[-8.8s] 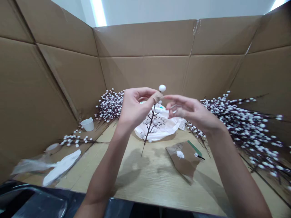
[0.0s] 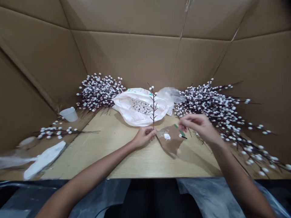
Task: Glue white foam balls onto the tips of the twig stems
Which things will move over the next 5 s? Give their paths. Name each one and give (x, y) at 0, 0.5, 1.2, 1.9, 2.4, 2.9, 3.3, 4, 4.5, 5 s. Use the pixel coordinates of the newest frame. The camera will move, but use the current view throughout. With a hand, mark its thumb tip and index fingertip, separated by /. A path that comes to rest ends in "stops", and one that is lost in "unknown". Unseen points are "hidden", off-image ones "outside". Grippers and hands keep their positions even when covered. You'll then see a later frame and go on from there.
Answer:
brown twig stem with white foam balls: (154, 108) (157, 108) (157, 109) (157, 110) (156, 108) (153, 107) (154, 105) (158, 105) (160, 104) (164, 104)
small dark glue applicator stick: (184, 137) (184, 138) (185, 134) (178, 117) (175, 122) (172, 125) (172, 126) (169, 132) stops
right hand: (181, 122)/(178, 123) (187, 140)/(186, 140) (188, 134)/(187, 134) (179, 118)/(178, 118) (176, 123)/(176, 122) (175, 126)/(174, 124) (174, 128)/(172, 126) (172, 131)/(169, 132) stops

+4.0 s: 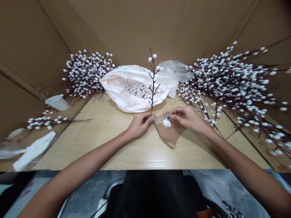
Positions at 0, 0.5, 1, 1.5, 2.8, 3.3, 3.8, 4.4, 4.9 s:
brown twig stem with white foam balls: (153, 85) (156, 83) (162, 82) stops
small dark glue applicator stick: (168, 117) (168, 117) (166, 118) (166, 119) (168, 121) (168, 120) (170, 123) (170, 122) (170, 118)
right hand: (172, 116)/(168, 117) (172, 116)/(168, 117) (170, 117)/(167, 118) (171, 119)/(167, 120) (172, 120)/(168, 122) (172, 118)/(169, 119) (172, 122)/(170, 124) (174, 120)/(171, 121) (171, 118)/(171, 117)

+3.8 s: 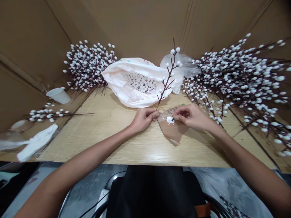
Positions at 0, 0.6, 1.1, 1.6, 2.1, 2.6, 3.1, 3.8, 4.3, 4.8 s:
brown twig stem with white foam balls: (169, 78) (168, 77) (167, 77) (159, 74) (153, 84) (155, 82) (153, 84) (158, 80) stops
small dark glue applicator stick: (173, 119) (173, 118) (174, 114) (182, 102) (183, 102) (185, 103) (174, 80) (162, 94) (164, 94) (173, 87)
right hand: (176, 118)/(174, 120) (178, 116)/(174, 118) (176, 114)/(175, 113) (184, 104)/(183, 104) (185, 105)/(184, 101) (186, 104)/(187, 99) (176, 83)/(177, 81) (169, 96)/(164, 97) (171, 96)/(166, 96) (179, 89)/(176, 89)

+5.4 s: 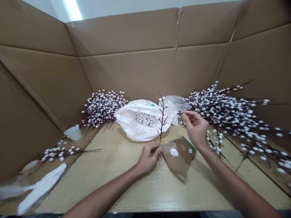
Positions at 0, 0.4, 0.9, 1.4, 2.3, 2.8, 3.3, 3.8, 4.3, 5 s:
brown twig stem with white foam balls: (162, 119) (163, 120) (163, 119) (164, 120) (168, 119) (172, 119) (174, 119) (174, 119) (172, 118) (178, 121)
small dark glue applicator stick: (179, 114) (176, 115) (175, 116) (175, 116) (195, 110) (190, 110) (190, 109) (190, 109) (197, 110) (212, 99)
right hand: (182, 115)/(182, 114) (179, 117)/(178, 116) (178, 118)/(178, 117) (179, 119)/(178, 117) (199, 110)/(200, 108) (193, 112)/(193, 111) (193, 111)/(193, 110) (192, 111)/(192, 111) (199, 108)/(200, 108) (217, 102)/(216, 98)

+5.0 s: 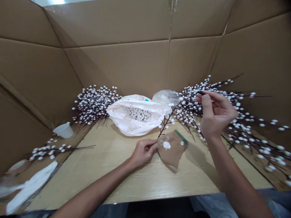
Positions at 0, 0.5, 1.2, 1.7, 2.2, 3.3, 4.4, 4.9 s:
brown twig stem with white foam balls: (170, 116) (169, 115) (169, 115) (168, 115) (164, 114) (164, 114) (156, 114) (150, 113)
small dark glue applicator stick: (201, 93) (199, 94) (198, 94) (199, 94) (194, 98) (188, 144) (186, 149) (186, 149)
right hand: (205, 95)/(204, 92) (203, 96)/(203, 95) (202, 96)/(201, 95) (202, 96)/(202, 94) (198, 97)/(197, 96) (193, 144)/(189, 142) (189, 140)/(192, 141) (151, 132)/(152, 130)

